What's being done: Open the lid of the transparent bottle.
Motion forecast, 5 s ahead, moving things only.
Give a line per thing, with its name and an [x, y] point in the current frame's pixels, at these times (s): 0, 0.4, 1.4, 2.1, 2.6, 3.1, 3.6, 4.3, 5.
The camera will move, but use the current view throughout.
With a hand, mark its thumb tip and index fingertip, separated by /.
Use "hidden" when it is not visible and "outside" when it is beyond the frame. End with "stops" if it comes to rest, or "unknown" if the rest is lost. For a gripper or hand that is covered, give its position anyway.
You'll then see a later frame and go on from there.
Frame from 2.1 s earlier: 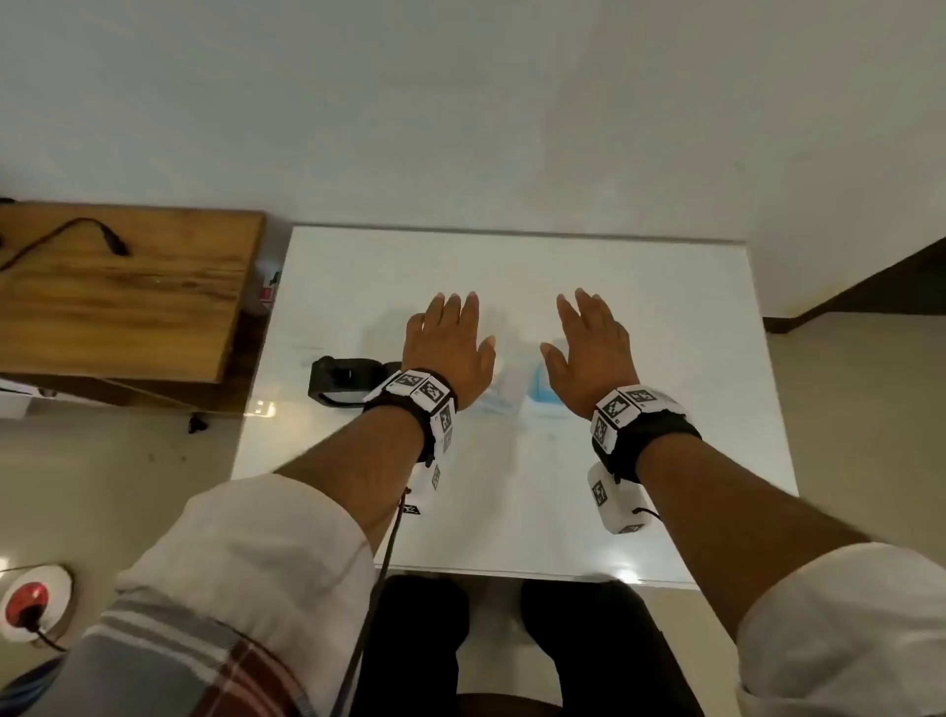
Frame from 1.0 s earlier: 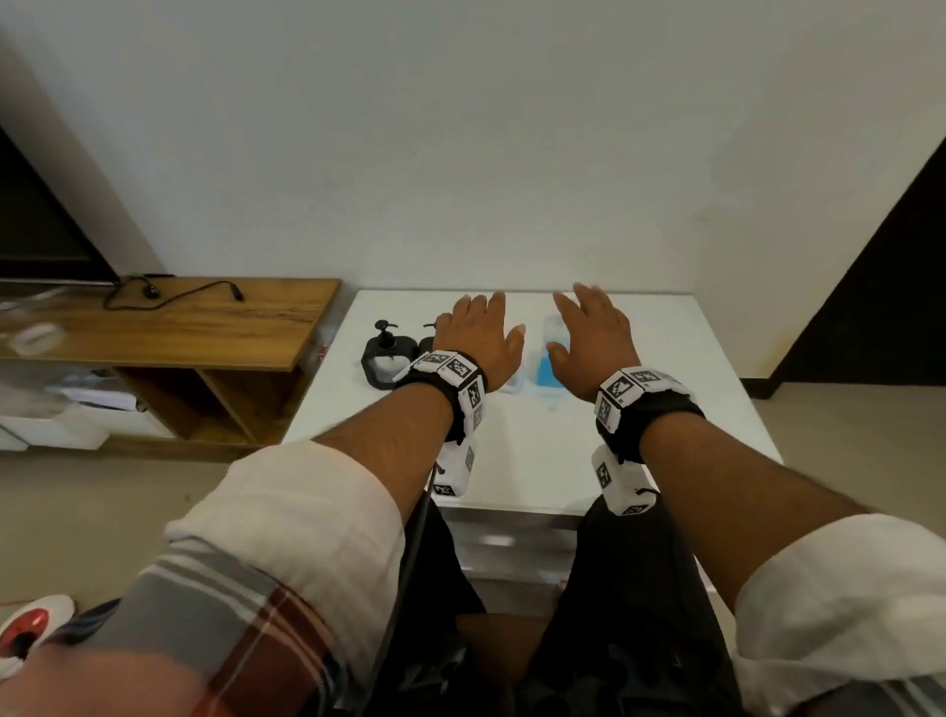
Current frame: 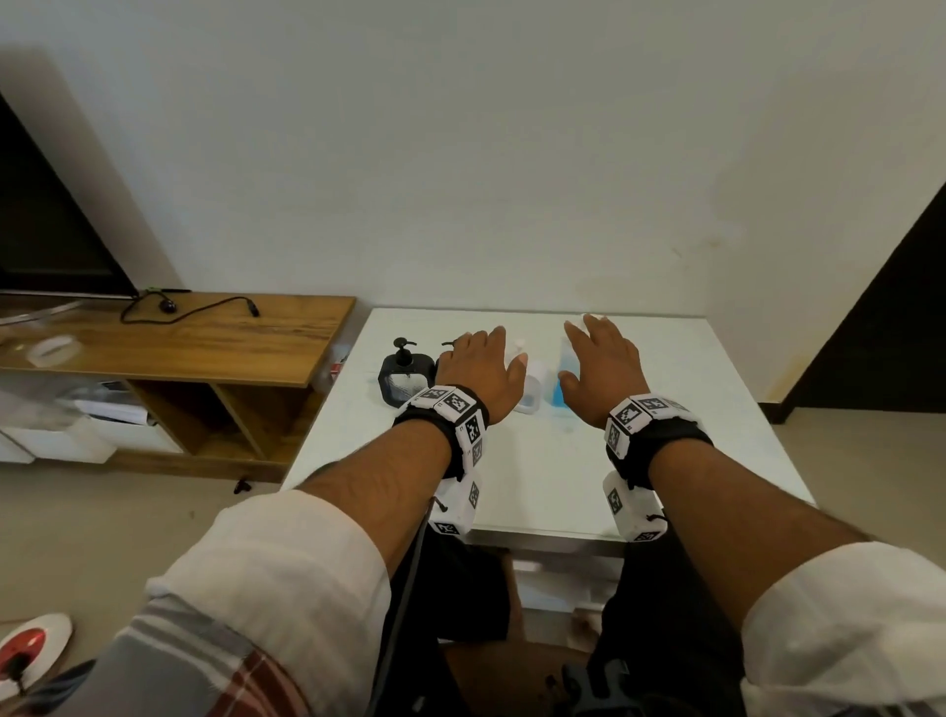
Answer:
clear square dispenser bottle with white frame: [528, 393] [528, 393] [528, 393] [515, 396] [504, 423] [510, 413] [501, 415] [537, 393] [526, 381]
white pump lid: [519, 347] [519, 347] [519, 347] [515, 350] [500, 364] [507, 355] [514, 370] [552, 332] [538, 322]
left hand: [519, 354]/[498, 329] [525, 374]/[507, 351] [509, 369]/[508, 363] [492, 375]/[487, 357] [505, 416]/[498, 392] [514, 407]/[498, 387] [499, 410]/[496, 384] [544, 384]/[533, 359] [531, 368]/[520, 339]
right hand: [565, 369]/[573, 318] [552, 383]/[557, 334] [513, 346]/[532, 341] [512, 363]/[525, 366] [481, 381]/[503, 380] [495, 373]/[517, 366] [512, 382]/[497, 371] [527, 347]/[550, 302] [521, 341]/[543, 295]

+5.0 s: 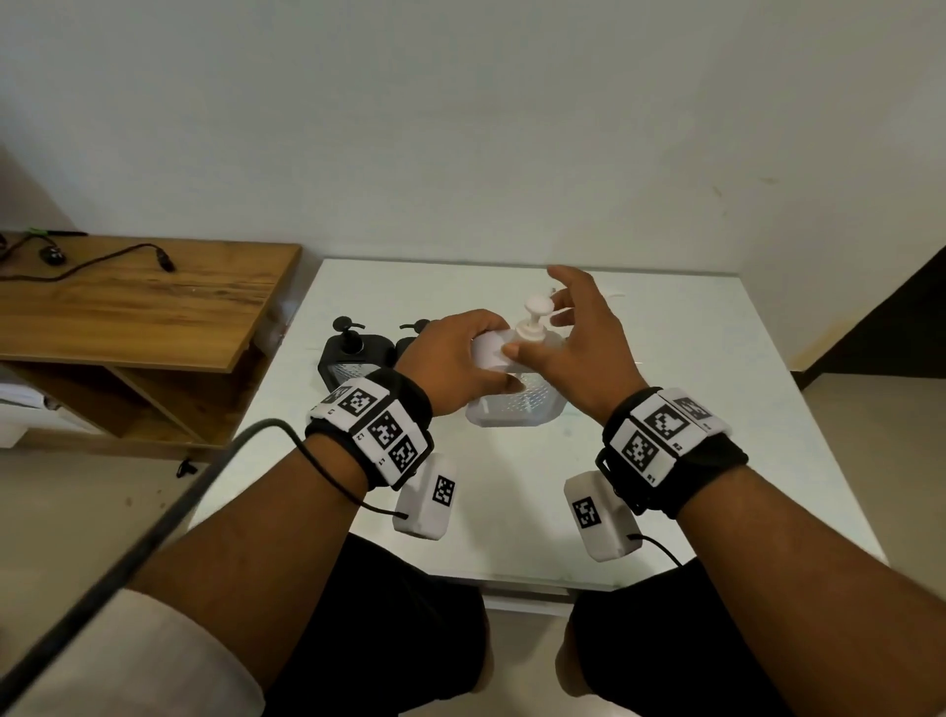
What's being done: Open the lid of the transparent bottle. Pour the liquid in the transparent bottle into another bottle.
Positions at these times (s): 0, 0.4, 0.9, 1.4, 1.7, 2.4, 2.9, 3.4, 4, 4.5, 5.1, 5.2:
clear square dispenser bottle with white frame: [514, 387] [512, 384] [514, 379] [507, 377] [515, 399] [512, 420] [459, 419] [455, 418] [462, 414] [486, 371] [485, 377] [482, 378]
white pump lid: [535, 316] [541, 322] [544, 336] [536, 336] [535, 356] [536, 379] [562, 390] hidden hidden [500, 419] stops
clear pump bottle with blue liquid: [578, 343] [578, 343] [578, 343] [578, 343] [578, 343] [578, 343] [578, 343] [578, 343] [578, 343] [573, 357] [566, 367] [560, 372]
left hand: [523, 384]/[508, 336] [521, 385]/[507, 347] [522, 386]/[505, 338] [513, 382]/[499, 334] [516, 402]/[506, 358] [501, 428]/[497, 389] [452, 425]/[435, 396] [441, 425]/[430, 391] [448, 419]/[437, 388] [483, 365]/[459, 341] stops
right hand: [509, 345]/[545, 272] [507, 350]/[535, 279] [535, 349]/[534, 304] [545, 366]/[518, 308] [519, 374]/[520, 327] [538, 387]/[520, 355] [568, 389]/[576, 390] [529, 417]/[535, 406] [499, 337]/[504, 338] [592, 292]/[612, 289] [590, 314]/[585, 312] [583, 323]/[572, 314]

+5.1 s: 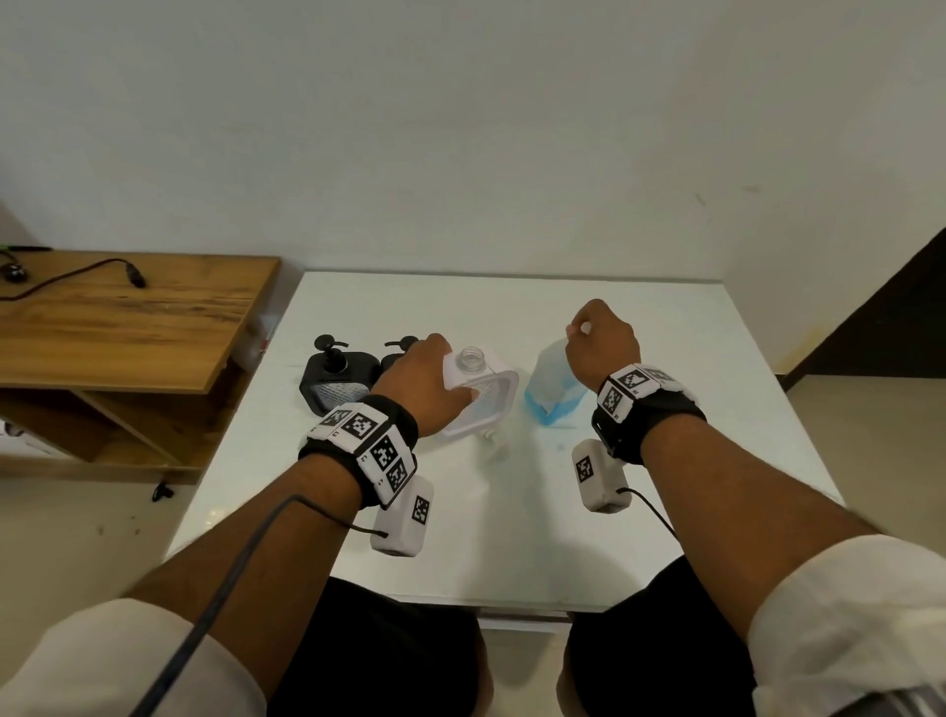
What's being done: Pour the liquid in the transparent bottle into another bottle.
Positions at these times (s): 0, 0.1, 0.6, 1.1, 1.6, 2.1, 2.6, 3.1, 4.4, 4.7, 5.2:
clear square dispenser bottle with white frame: [475, 396] [472, 397] [483, 431] [490, 451] [513, 436] stops
clear pump bottle with blue liquid: [557, 383] [552, 390] [560, 466] [557, 471] stops
left hand: [474, 390]/[449, 365] [470, 389]/[445, 365] [492, 405]/[472, 386] [517, 427]/[504, 370] [539, 417]/[523, 353] [539, 415]/[519, 353] [542, 416]/[521, 367] [544, 417]/[523, 366] stops
right hand: [581, 328]/[575, 326] [574, 337]/[563, 328] [562, 394]/[531, 385] [552, 366]/[541, 378] [564, 376]/[545, 392] [560, 375]/[543, 407] [546, 373]/[525, 400] stops

